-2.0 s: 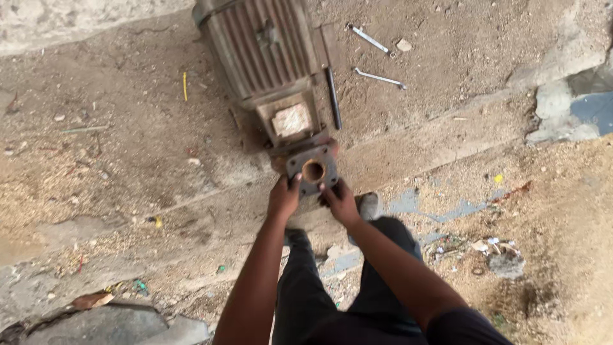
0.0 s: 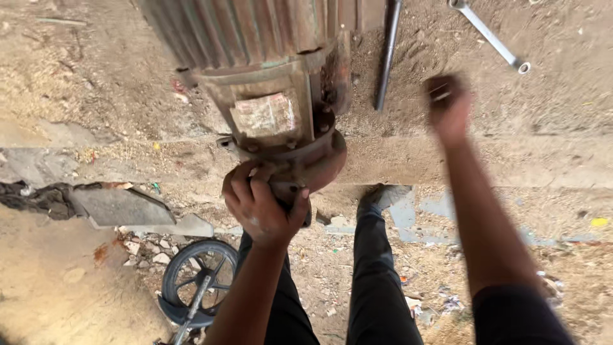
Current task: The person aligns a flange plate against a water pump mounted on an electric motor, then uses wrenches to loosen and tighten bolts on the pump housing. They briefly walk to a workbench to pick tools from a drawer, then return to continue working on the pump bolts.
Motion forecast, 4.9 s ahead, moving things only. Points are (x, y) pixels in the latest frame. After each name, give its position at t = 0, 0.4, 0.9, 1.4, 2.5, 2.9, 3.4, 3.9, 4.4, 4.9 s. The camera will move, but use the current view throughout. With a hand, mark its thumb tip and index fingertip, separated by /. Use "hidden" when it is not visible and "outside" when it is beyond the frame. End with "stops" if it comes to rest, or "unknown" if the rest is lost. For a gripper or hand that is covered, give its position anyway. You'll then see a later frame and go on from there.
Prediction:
left hand: (305, 186)/(268, 166) (306, 175)/(270, 158) (310, 173)/(275, 155) (312, 170)/(272, 150) outside unknown
right hand: (465, 54)/(445, 63) (308, 116)/(308, 103) (296, 135)/(298, 122) (287, 133)/(293, 110) outside unknown

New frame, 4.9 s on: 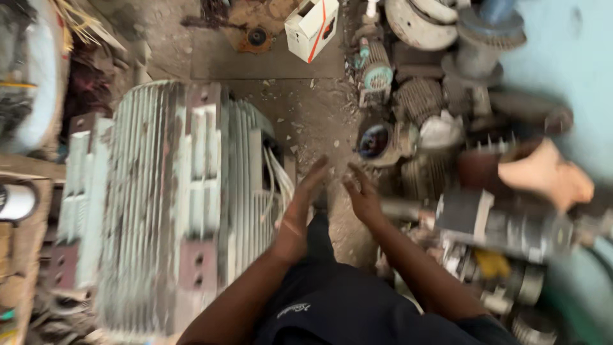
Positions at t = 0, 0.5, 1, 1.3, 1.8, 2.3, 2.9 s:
left hand: (300, 223)/(317, 170) (316, 67)/(341, 75) outside outside outside outside outside
right hand: (343, 174)/(348, 159) (313, 61)/(313, 24) outside outside outside outside outside

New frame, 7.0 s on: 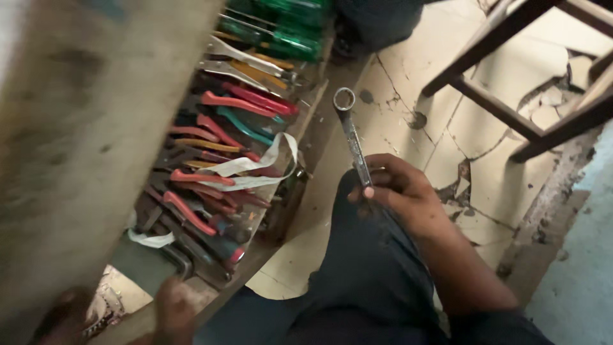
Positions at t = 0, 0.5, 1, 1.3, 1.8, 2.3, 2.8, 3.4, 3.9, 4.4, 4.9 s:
long offset ring spanner: (362, 168) (373, 65) hidden hidden outside outside outside outside outside outside outside
wooden drawer of hand tools: (235, 153) (273, 82) hidden hidden hidden hidden hidden hidden hidden hidden hidden
right hand: (373, 194)/(362, 167) (365, 201)/(325, 140) unknown

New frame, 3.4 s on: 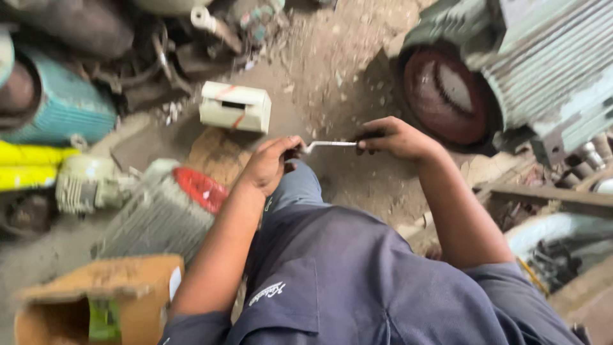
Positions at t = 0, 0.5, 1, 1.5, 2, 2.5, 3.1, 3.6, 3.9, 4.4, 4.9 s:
long offset ring spanner: (347, 144) outside outside outside outside outside outside outside outside outside outside
left hand: (292, 138)/(298, 143) outside outside outside outside outside outside outside outside outside outside
right hand: (361, 147)/(353, 140) outside outside outside outside outside outside outside outside outside outside

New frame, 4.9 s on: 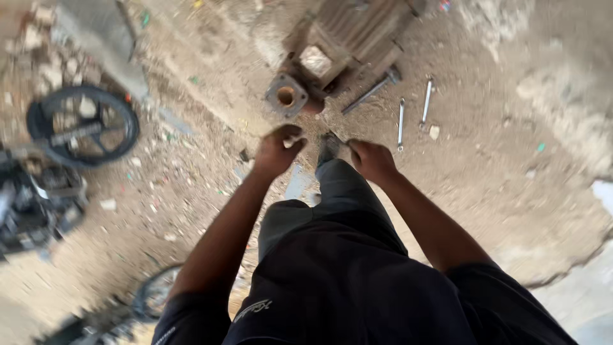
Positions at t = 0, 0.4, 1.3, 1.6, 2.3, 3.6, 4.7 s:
long offset ring spanner: (352, 149) (347, 109) (351, 106) (354, 110) (352, 118) (283, 47) (288, 57)
left hand: (303, 140)/(300, 129) (293, 105)/(307, 76) (306, 124)/(318, 86) (309, 123)/(318, 87) (309, 121)/(317, 87) (295, 111)/(287, 95) (296, 108)/(288, 94)
right hand: (350, 150)/(346, 139) (342, 106)/(341, 92) (350, 104)/(345, 98) (351, 105)/(348, 102) (347, 118)/(349, 113) (264, 34)/(272, 11) (284, 59)/(285, 46)

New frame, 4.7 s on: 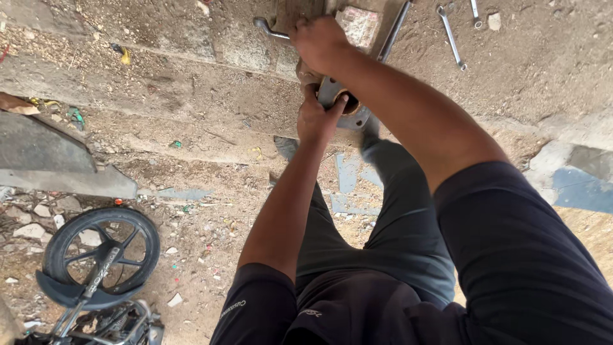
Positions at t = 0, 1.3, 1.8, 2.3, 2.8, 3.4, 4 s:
long offset ring spanner: (305, 40) outside (428, 55) (404, 53) stops
left hand: (346, 98)/(321, 87) (337, 95)/(314, 84) (351, 56)/(353, 17) (350, 70)/(352, 64) (354, 66)/(357, 61) (350, 65)/(348, 64) (350, 70)/(348, 62)
right hand: (301, 47)/(294, 28) outside (450, 38)/(439, 43) (424, 32)/(415, 37) (427, 39)/(416, 42) (408, 43)/(403, 49) (419, 41)/(415, 46)

